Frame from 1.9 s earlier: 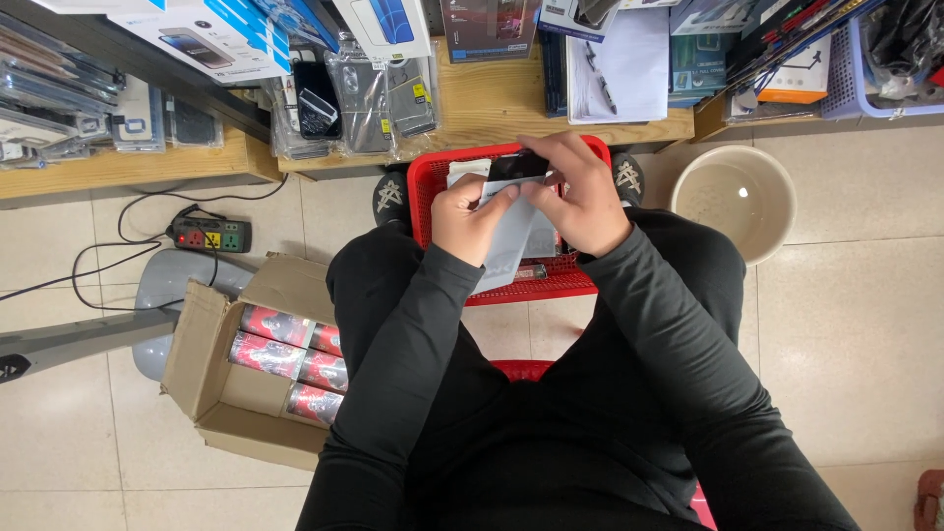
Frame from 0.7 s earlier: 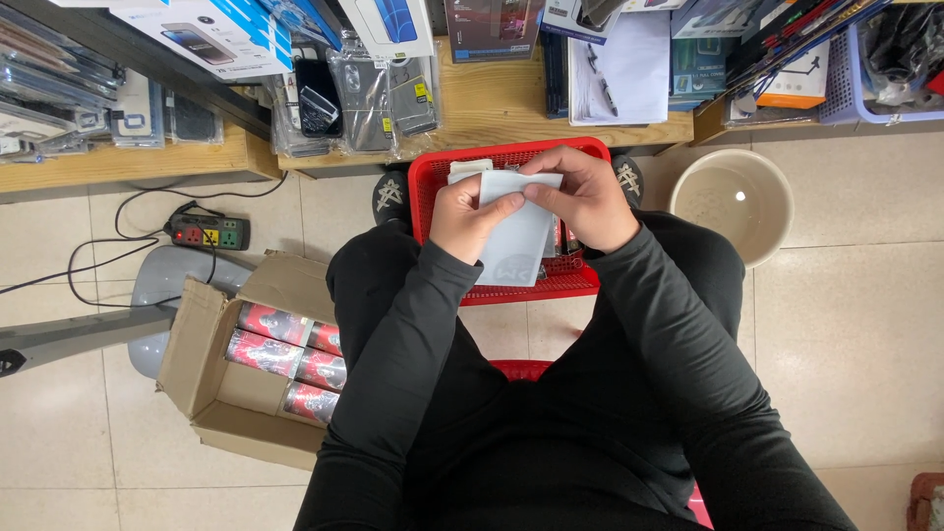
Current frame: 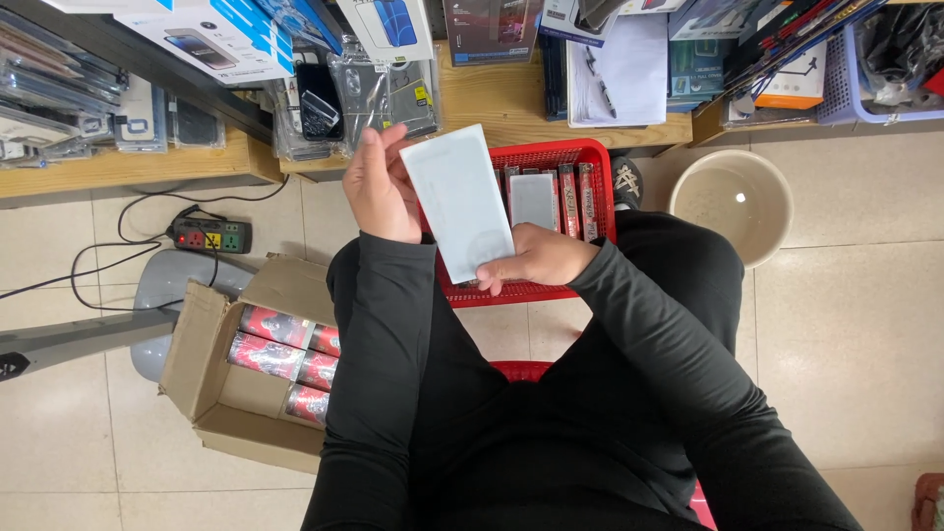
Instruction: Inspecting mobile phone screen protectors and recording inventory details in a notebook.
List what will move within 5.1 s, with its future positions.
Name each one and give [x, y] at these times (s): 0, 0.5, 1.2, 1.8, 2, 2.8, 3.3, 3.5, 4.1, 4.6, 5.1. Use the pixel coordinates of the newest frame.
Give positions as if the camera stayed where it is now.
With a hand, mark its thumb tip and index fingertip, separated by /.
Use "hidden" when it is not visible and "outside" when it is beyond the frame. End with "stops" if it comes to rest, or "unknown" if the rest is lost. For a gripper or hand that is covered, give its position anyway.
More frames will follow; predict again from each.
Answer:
white screen protector sleeve: [459, 204] [529, 199] [521, 226] [483, 208] [462, 195] [478, 227] [480, 211] [476, 219] stops
left hand: [368, 135]/[401, 133] [508, 181]/[507, 190] [522, 183]/[506, 210] [453, 142]/[465, 155] [409, 123]/[433, 124] [484, 216]/[451, 213] [497, 231]/[460, 216] [497, 233]/[460, 220] [544, 239]/[518, 216] [548, 256]/[538, 227] [571, 293]/[560, 277]
right hand: [474, 276]/[479, 289] [519, 178]/[514, 198] [531, 167]/[535, 189] [498, 198]/[498, 212] [491, 224]/[492, 236] [496, 246]/[501, 254] [501, 245]/[505, 252] [501, 252]/[501, 242] [533, 250]/[553, 219] [531, 242]/[546, 237] [540, 210]/[547, 211]

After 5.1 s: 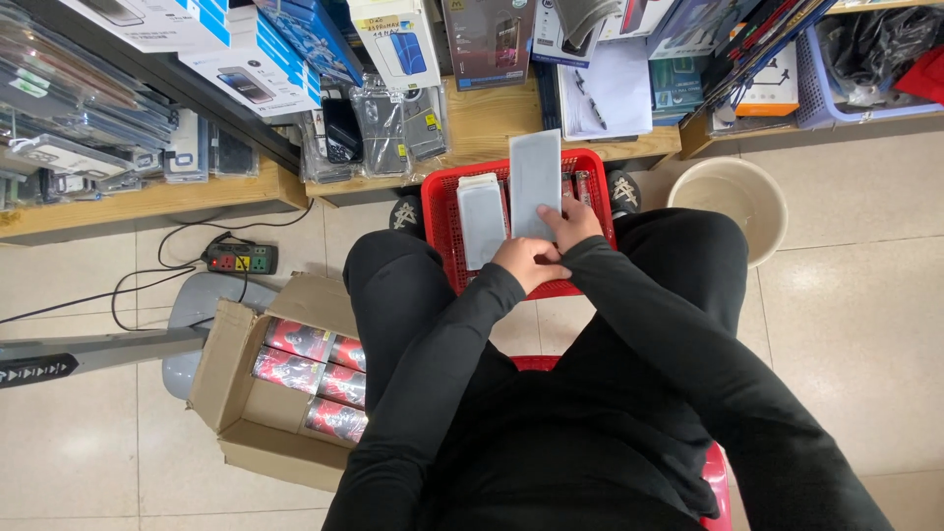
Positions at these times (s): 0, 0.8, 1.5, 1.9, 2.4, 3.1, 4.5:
white screen protector sleeve: [535, 186] [499, 242] [500, 235] [498, 238] [501, 247] [493, 240] [531, 272]
black glass screen protector with eagle logo: hidden hidden hidden hidden hidden [478, 163] [540, 188]
left hand: [570, 272]/[560, 261] [453, 226]/[532, 219] [456, 210]/[539, 213] [450, 207]/[537, 206] [446, 206]/[534, 208] [440, 206]/[519, 207] [504, 219]/[566, 232]
right hand: [539, 204]/[546, 207] [528, 302]/[516, 307] [509, 288]/[501, 284] [502, 295]/[498, 293] [504, 297]/[508, 300] [532, 263]/[518, 260] [542, 172]/[554, 181]

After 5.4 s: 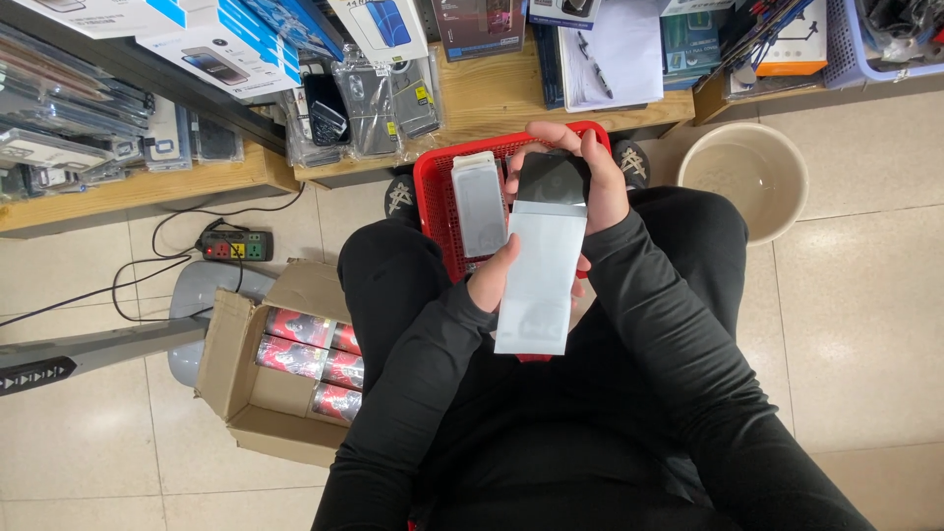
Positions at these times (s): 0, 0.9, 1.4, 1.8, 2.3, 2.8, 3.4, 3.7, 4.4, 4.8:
white screen protector sleeve: [540, 279] [550, 289] [555, 292] [554, 292] [546, 287] [522, 325] [511, 316] [497, 305] [455, 293] [495, 313]
black glass screen protector with eagle logo: [552, 180] [570, 182] [583, 176] [581, 179] [621, 169] [523, 250] [509, 241] [485, 227] [446, 211] [497, 236]
left hand: [513, 222]/[579, 240] [547, 294]/[585, 267] [541, 306]/[596, 265] [542, 306]/[597, 262] [544, 266]/[596, 269] [492, 207]/[556, 213] [463, 205]/[532, 198] [429, 190]/[493, 177] [393, 188]/[470, 171] [460, 217]/[515, 193]
right hand: [593, 131]/[529, 129] [614, 111]/[553, 123] [636, 101]/[569, 109] [629, 100]/[563, 110] [720, 74]/[648, 72] [550, 143]/[505, 163] [527, 234]/[521, 160] [500, 266]/[477, 209] [475, 327]/[439, 282] [521, 237]/[498, 181]

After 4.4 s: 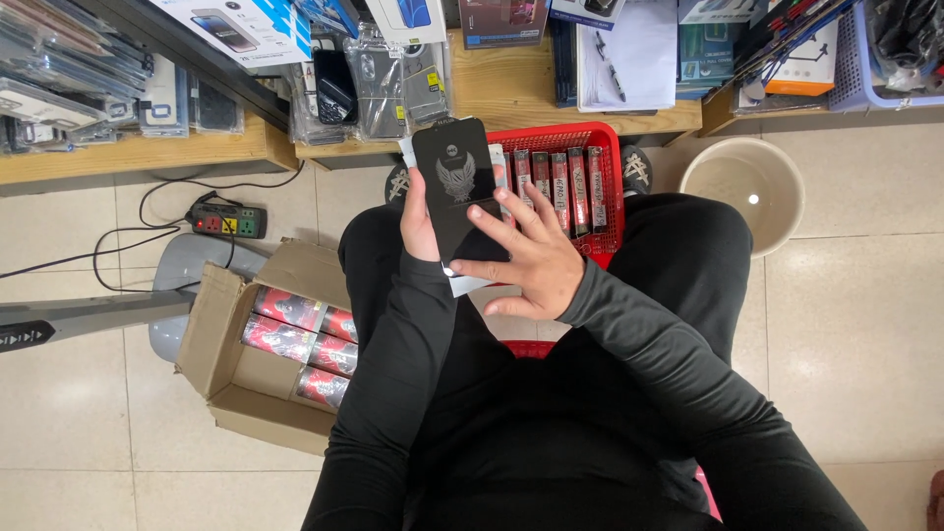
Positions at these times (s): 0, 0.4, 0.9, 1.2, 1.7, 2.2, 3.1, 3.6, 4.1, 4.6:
white screen protector sleeve: [465, 283] [505, 306] [484, 287] [472, 291] [500, 310] [466, 287] [492, 307] [494, 305] [492, 302] [509, 309]
black glass screen protector with eagle logo: [462, 199] [513, 228] [474, 203] [475, 207] [515, 238] [472, 201] [511, 242] [509, 237] [503, 231] [494, 230]
left hand: [410, 171]/[490, 160] [478, 206]/[534, 186] [416, 166]/[505, 155] [418, 177]/[493, 163] [474, 202]/[535, 194] [419, 164]/[507, 165] [463, 198]/[495, 190] [462, 200]/[499, 201] [452, 192]/[531, 212] [451, 195]/[512, 186]
right hand: [484, 318]/[451, 271] [539, 231]/[519, 173] [492, 309]/[462, 249] [479, 302]/[450, 255] [541, 229]/[523, 166] [474, 324]/[444, 271] [516, 248]/[499, 187] [533, 226]/[522, 161] [541, 220]/[540, 147] [533, 223]/[525, 154]

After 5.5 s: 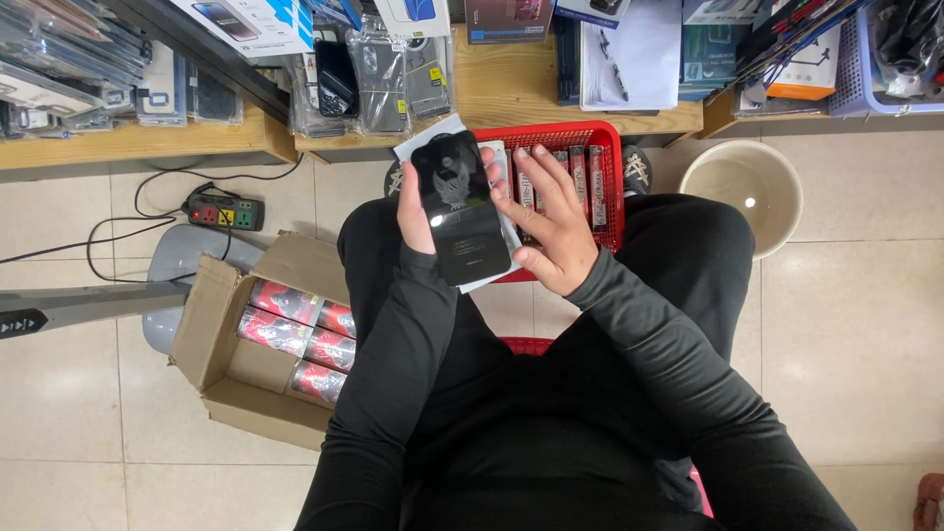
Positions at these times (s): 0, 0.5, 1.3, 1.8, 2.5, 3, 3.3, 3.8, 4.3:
white screen protector sleeve: [484, 279] [464, 246] [465, 250] [471, 240] [470, 251] [467, 252] [456, 255] [475, 214] [505, 227]
black glass screen protector with eagle logo: [460, 208] [424, 192] [431, 192] [434, 184] [441, 187] [429, 189] [443, 190] [498, 212] [521, 223]
left hand: [401, 159]/[482, 147] [362, 166]/[417, 135] [367, 169]/[428, 139] [363, 159]/[428, 133] [366, 151]/[435, 133] [356, 152]/[428, 131] [377, 152]/[440, 137] [463, 163]/[477, 131] [545, 230]/[531, 147]
right hand: [514, 261]/[490, 195] [513, 289]/[484, 229] [499, 277]/[474, 221] [493, 285]/[470, 227] [494, 294]/[468, 246] [511, 280]/[487, 226] [498, 309]/[472, 257] [510, 271]/[477, 225] [548, 228]/[520, 180]

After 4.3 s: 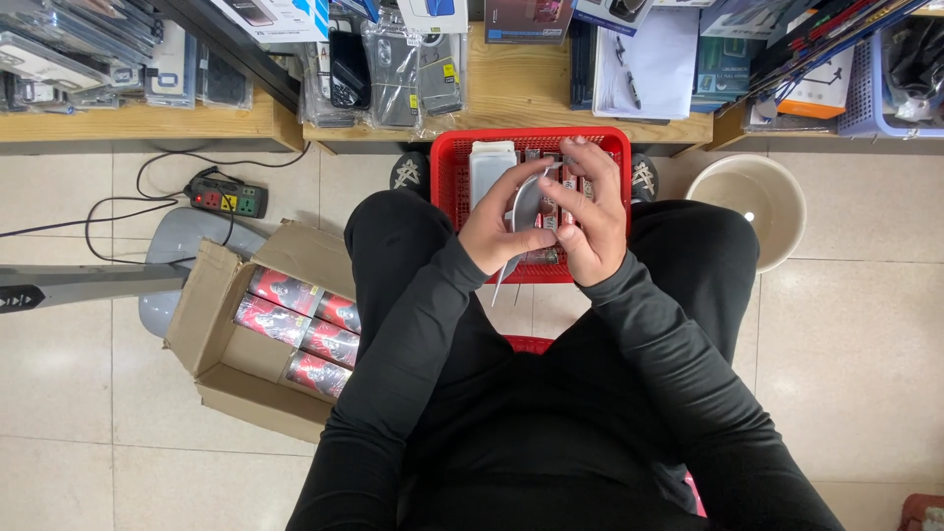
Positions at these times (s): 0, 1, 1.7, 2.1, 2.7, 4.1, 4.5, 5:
white screen protector sleeve: [518, 229] [499, 214] [502, 217] [506, 215] stops
black glass screen protector with eagle logo: [535, 226] [589, 215] [596, 214] [592, 213] [588, 212] [584, 211] [580, 210] [577, 209]
left hand: [558, 234]/[548, 150] [491, 169]/[535, 149] [480, 166]/[544, 162] [499, 181]/[537, 160] [509, 186]/[539, 157] [509, 185]/[530, 151] [506, 186]/[514, 153] [508, 183]/[511, 147]
right hand: [563, 232]/[537, 182] [652, 154]/[579, 117] [661, 160]/[579, 128] [655, 161]/[582, 125] [652, 151]/[576, 126] [642, 158]/[579, 129] [641, 161]/[591, 129] [636, 158]/[594, 131]

